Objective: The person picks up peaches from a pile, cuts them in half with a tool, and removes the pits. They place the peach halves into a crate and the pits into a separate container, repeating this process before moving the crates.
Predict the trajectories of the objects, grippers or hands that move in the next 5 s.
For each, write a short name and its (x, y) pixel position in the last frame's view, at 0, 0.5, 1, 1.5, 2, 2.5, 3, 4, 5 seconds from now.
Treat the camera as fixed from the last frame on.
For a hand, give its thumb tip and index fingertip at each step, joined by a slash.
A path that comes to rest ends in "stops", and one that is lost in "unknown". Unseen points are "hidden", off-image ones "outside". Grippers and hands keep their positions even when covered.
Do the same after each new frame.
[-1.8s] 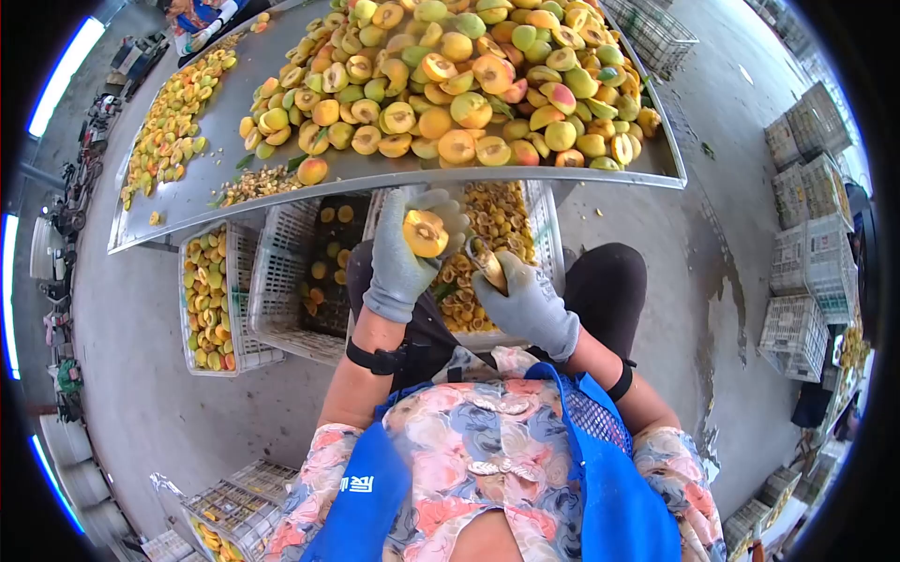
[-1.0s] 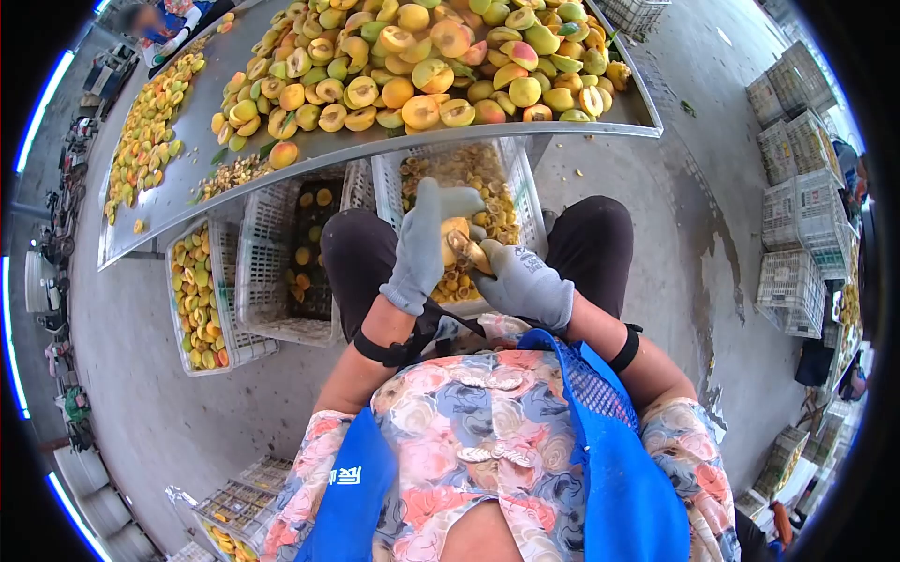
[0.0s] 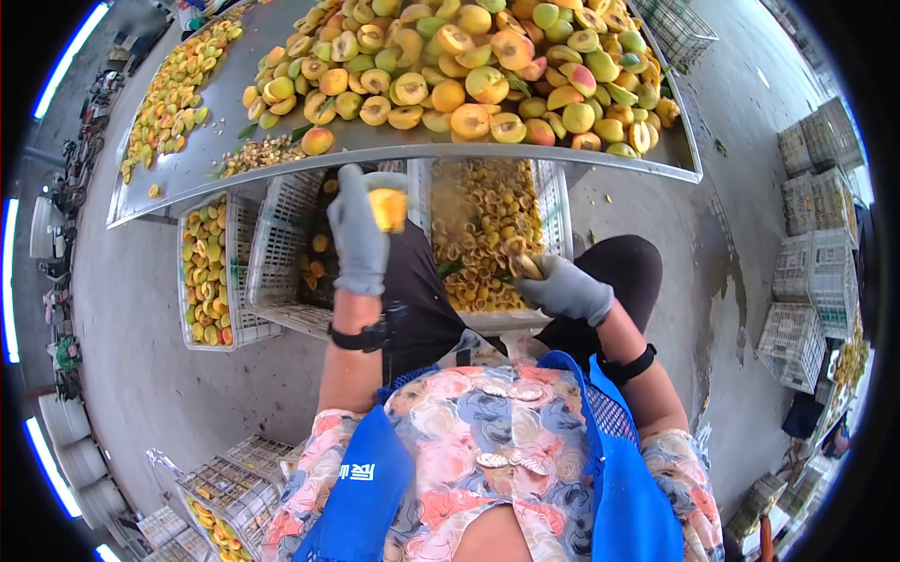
peach pitting knife: (525, 267) (518, 254) (514, 231) (494, 258) (501, 272) (502, 276) (505, 292) (498, 295) (499, 286)
red-blushed peach half: (316, 140) (318, 133) (353, 145) (470, 236) (494, 255) (499, 257) (498, 265) (477, 249) (496, 262)
left hand: (355, 168)/(397, 185) (326, 132)/(306, 127) (324, 135)/(349, 120) (456, 209)/(477, 196) (475, 232)/(503, 222) (492, 227)/(517, 225) (484, 215)/(521, 242) (466, 211)/(484, 218) (477, 212)/(514, 243)
right hand: (521, 285)/(532, 283) (512, 258)/(523, 255) (501, 241)/(509, 243) (487, 278)/(498, 262) (488, 295)/(495, 282) (486, 286)/(479, 287) (485, 318)/(485, 328) (494, 310)/(502, 292) (486, 312)/(491, 324)

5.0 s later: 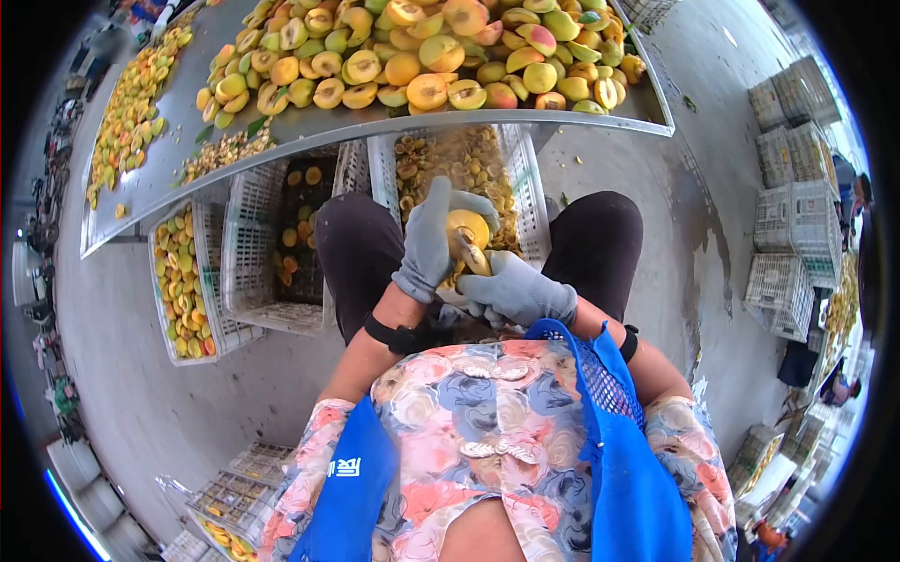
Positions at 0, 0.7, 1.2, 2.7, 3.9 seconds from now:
peach pitting knife: (472, 256) (486, 245) (485, 233) (492, 194) (489, 250)
red-blushed peach half: (467, 232) (477, 222) (376, 199) hidden hidden
yellow-green peach half: (329, 93) (329, 93) (329, 93) (340, 159) (453, 259)
left hand: (441, 181)/(483, 209) (451, 178)/(485, 200) (335, 172)/(367, 165) (320, 147)/(351, 132) (456, 225)/(476, 216)
right hand: (462, 285)/(469, 297) (491, 257)/(496, 247) (493, 250)/(497, 231) (479, 214)/(485, 226) (484, 270)/(497, 292)

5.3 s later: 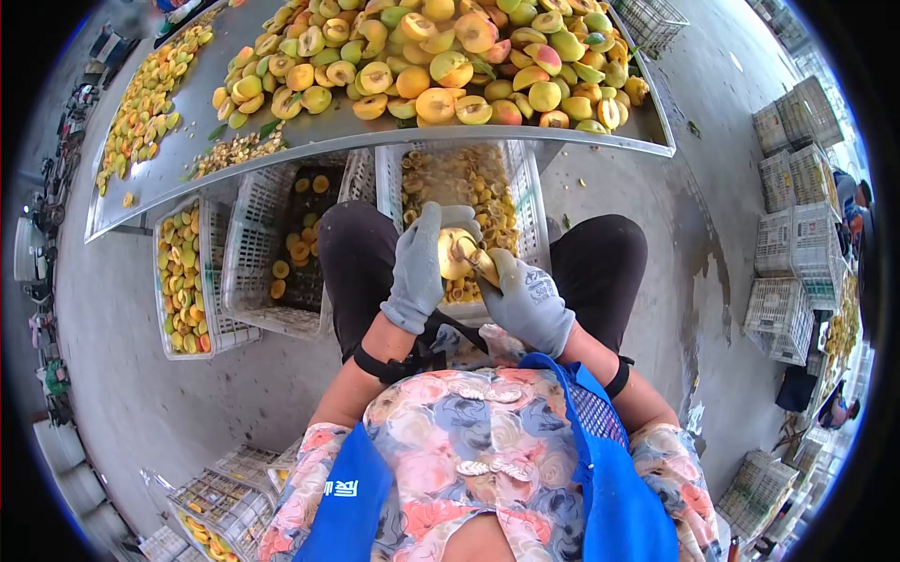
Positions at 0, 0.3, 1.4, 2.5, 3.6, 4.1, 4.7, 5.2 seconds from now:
peach pitting knife: (481, 263) (483, 260) (483, 254) (476, 254) (462, 247) (463, 247) (469, 256) (484, 261)
yellow-green peach half: (454, 253) (464, 249) (478, 236) (471, 237) (459, 229) (462, 229) (459, 239) (458, 246)
left hand: (430, 210)/(465, 216) (443, 216)/(471, 209) (466, 221)/(476, 202) (467, 217)/(477, 208) (431, 194)/(460, 207) (442, 193)/(465, 208) (438, 200)/(460, 212) (443, 212)/(466, 220)
right hand: (482, 281)/(489, 260) (479, 277)/(485, 253) (481, 275)/(492, 264) (468, 278)/(478, 268) (463, 272)/(472, 256) (458, 274)/(466, 260) (470, 280)/(479, 264) (487, 280)/(494, 257)

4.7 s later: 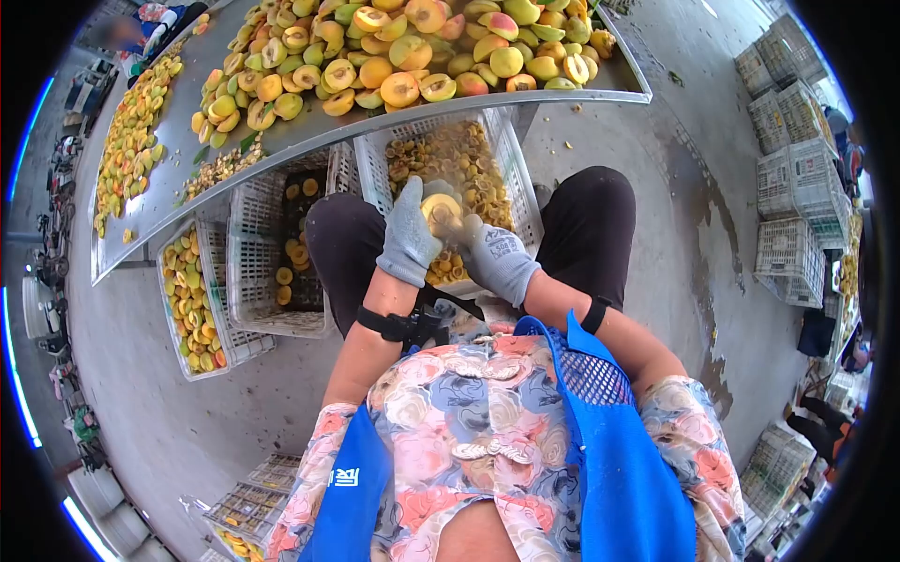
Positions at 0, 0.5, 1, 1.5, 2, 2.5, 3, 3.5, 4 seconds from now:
peach pitting knife: (454, 229) (468, 232) (464, 230) (464, 236) (474, 245) (462, 244) (458, 249) (455, 240) (449, 237)
yellow-green peach half: (440, 214) (440, 221) (442, 223) (445, 228) (454, 228) (444, 227) (449, 226) (443, 219) (442, 216)
left hand: (414, 179)/(437, 187) (420, 190)/(445, 194) (420, 189)/(453, 190) (417, 185)/(459, 211) (429, 182)/(470, 208) (425, 180)/(458, 207) (428, 183)/(460, 208) (415, 182)/(442, 195) (426, 177)/(447, 194)
right hand: (459, 253)/(466, 236) (475, 250)/(478, 226) (470, 247)/(473, 226) (469, 252)/(474, 235) (473, 261)/(478, 246) (458, 269)/(465, 276) (455, 274)/(458, 266) (454, 263)/(459, 250) (459, 261)/(463, 257)

